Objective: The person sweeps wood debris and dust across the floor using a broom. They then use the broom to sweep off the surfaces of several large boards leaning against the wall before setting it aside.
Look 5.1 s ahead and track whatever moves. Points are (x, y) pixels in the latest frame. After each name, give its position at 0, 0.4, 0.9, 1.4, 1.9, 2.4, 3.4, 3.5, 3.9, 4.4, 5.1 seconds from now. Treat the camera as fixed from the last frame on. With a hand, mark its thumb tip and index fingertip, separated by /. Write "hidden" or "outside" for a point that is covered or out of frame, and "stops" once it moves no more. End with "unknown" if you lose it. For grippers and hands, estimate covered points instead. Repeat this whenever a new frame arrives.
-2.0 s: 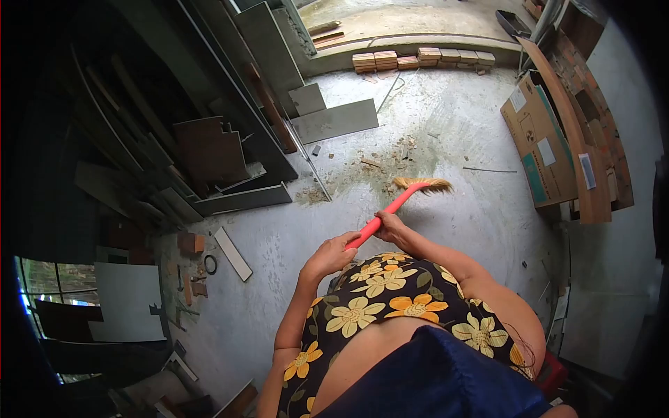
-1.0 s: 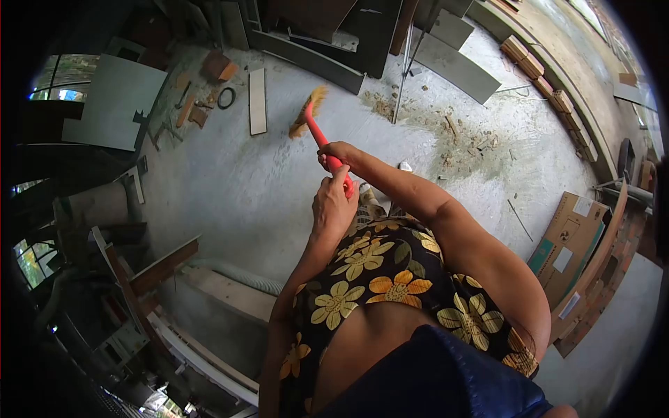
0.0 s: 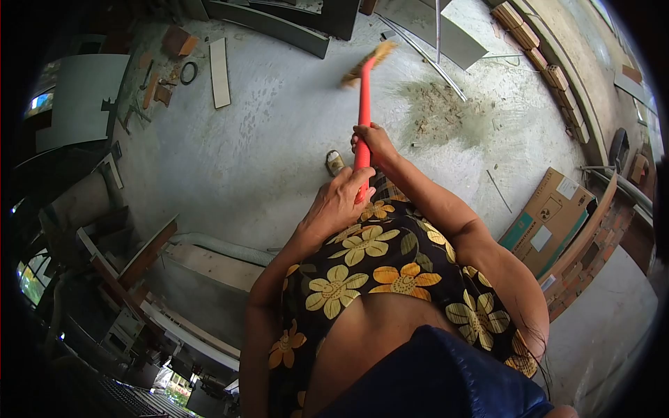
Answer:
straw broom with red handle: (365, 102) (422, 126) (423, 123) (440, 162) (476, 136) (384, 122) (454, 66) (453, 72) (440, 101) (490, 127) (414, 161)
left hand: (370, 191)/(370, 174) (417, 180)/(420, 167) (416, 206)/(419, 188) (445, 169)/(444, 164) (446, 178)/(453, 169) (383, 188)/(383, 170) (423, 138)/(415, 125) (424, 135)/(415, 122) (435, 138)/(426, 124) (441, 150)/(433, 137) (411, 207)/(406, 192)
right hand: (355, 128)/(358, 128) (409, 141)/(409, 144) (407, 138)/(406, 140) (431, 144)/(425, 144) (459, 138)/(457, 140) (380, 130)/(378, 133) (469, 98)/(469, 91) (472, 111)/(471, 101) (467, 122)/(463, 123) (494, 150)/(493, 150) (433, 178)/(435, 181)

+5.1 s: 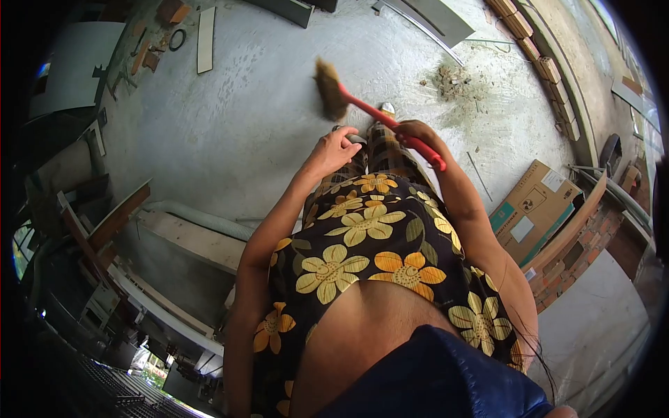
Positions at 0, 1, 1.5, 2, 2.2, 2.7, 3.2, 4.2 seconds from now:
straw broom with red handle: (374, 113) (394, 95) (279, 71) (198, 33) (187, 16) outside outside outside
left hand: (359, 147)/(356, 133) (334, 134)/(325, 126) (244, 190)/(243, 190) (209, 153)/(211, 153) (189, 88)/(188, 85) (177, 35)/(175, 35) outside outside
right hand: (394, 131)/(398, 135) (432, 111)/(431, 115) (307, 65)/(310, 72) (214, 13)/(208, 27) outside/(193, 9) outside outside outside

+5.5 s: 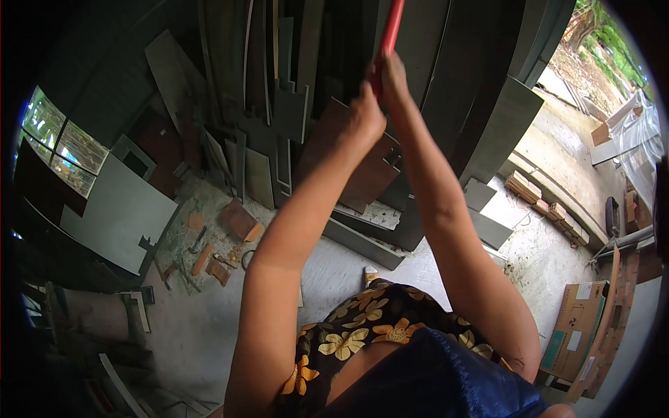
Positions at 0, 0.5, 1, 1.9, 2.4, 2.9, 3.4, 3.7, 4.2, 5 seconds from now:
straw broom with red handle: (392, 29) (356, 134) (424, 108) (486, 174) (450, 252) (556, 156) (525, 146) (544, 119) (414, 149) (200, 106)
left hand: (377, 108)/(368, 87) (340, 209)/(333, 186) (380, 211)/(376, 180) (426, 274)/(428, 243) (439, 296)/(432, 278) (492, 251)/(499, 217) (479, 238)/(480, 205) (466, 230)/(469, 189) (379, 238)/(376, 207) (230, 195)/(205, 167)
right hand: (385, 49)/(379, 57) (347, 154)/(344, 160) (403, 144)/(397, 149) (460, 216)/(468, 196) (445, 260)/(439, 268) (534, 195)/(529, 190) (505, 179)/(500, 183) (513, 163)/(510, 153) (397, 180)/(395, 184) (205, 127)/(210, 124)

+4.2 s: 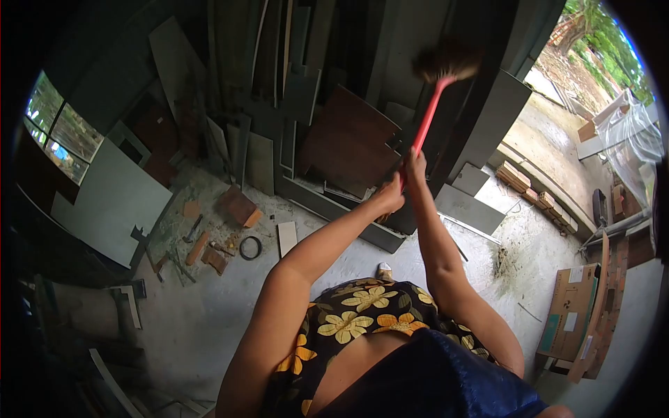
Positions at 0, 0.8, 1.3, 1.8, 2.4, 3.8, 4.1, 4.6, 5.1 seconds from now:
straw broom with red handle: (428, 118) (250, 55) (255, 135) (236, 134) (204, 149) (121, 89) (138, 88) (139, 96) (140, 120)
left hand: (398, 196)/(394, 169) (268, 142)/(245, 113) (272, 203)/(258, 187) (265, 207)/(246, 195) (222, 216)/(213, 206) (125, 116)/(120, 110) (142, 112)/(137, 108) (138, 125)/(135, 120) (133, 141)/(134, 140)
right hand: (411, 147)/(408, 151) (251, 76)/(253, 76) (259, 166)/(260, 168) (243, 168)/(241, 170) (211, 183)/(213, 186) (121, 99)/(124, 99) (140, 101)/(142, 101) (139, 112)/(143, 111) (140, 135)/(143, 136)

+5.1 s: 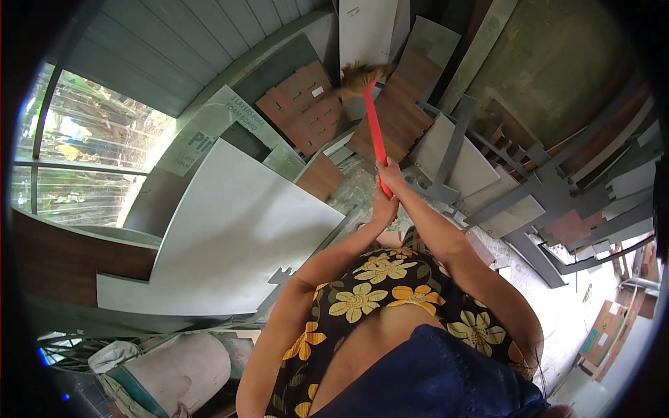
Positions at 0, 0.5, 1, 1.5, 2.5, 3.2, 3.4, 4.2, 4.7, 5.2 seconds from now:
straw broom with red handle: (374, 123) outside (489, 26) (544, 24) (486, 131) (588, 74) hidden (579, 115) (542, 140) (552, 143)
left hand: (398, 197)/(377, 179) (410, 104)/(388, 72) (481, 131)/(468, 103) (528, 82)/(522, 53) (443, 204)/(441, 177) (559, 158)/(554, 116) (601, 100)/(592, 66) (519, 188)/(523, 154) (488, 195)/(493, 166) (488, 208)/(494, 182)
right hand: (378, 161)/(380, 161) (410, 38)/(406, 33) (477, 82)/(476, 76) (530, 38)/(529, 40) (460, 162)/(459, 161) (570, 101)/(568, 93) (603, 51)/(598, 48) (543, 145)/(546, 140) (510, 160)/(506, 158) (514, 167)/(511, 165)

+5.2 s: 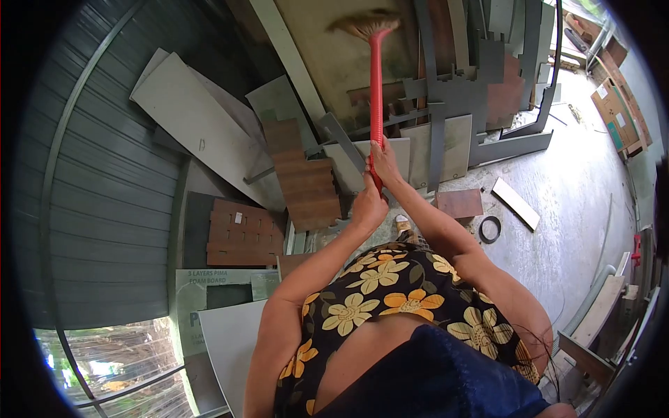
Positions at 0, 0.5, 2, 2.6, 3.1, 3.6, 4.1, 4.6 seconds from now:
straw broom with red handle: (376, 89) (354, 126) (392, 167) (441, 204) (417, 215) (430, 186) (411, 213) (351, 214)
left hand: (383, 196)/(367, 173) (362, 203)/(349, 188) (350, 273)/(344, 240) (412, 263)/(410, 243) (404, 265)/(397, 252) (403, 266)/(397, 245) (402, 259)/(399, 253) (347, 273)/(343, 258)
right hand: (373, 143)/(372, 143) (349, 156)/(350, 156) (362, 221)/(367, 213) (424, 228)/(424, 231) (403, 235)/(403, 240) (411, 223)/(413, 223) (401, 232)/(399, 237) (346, 233)/(346, 235)

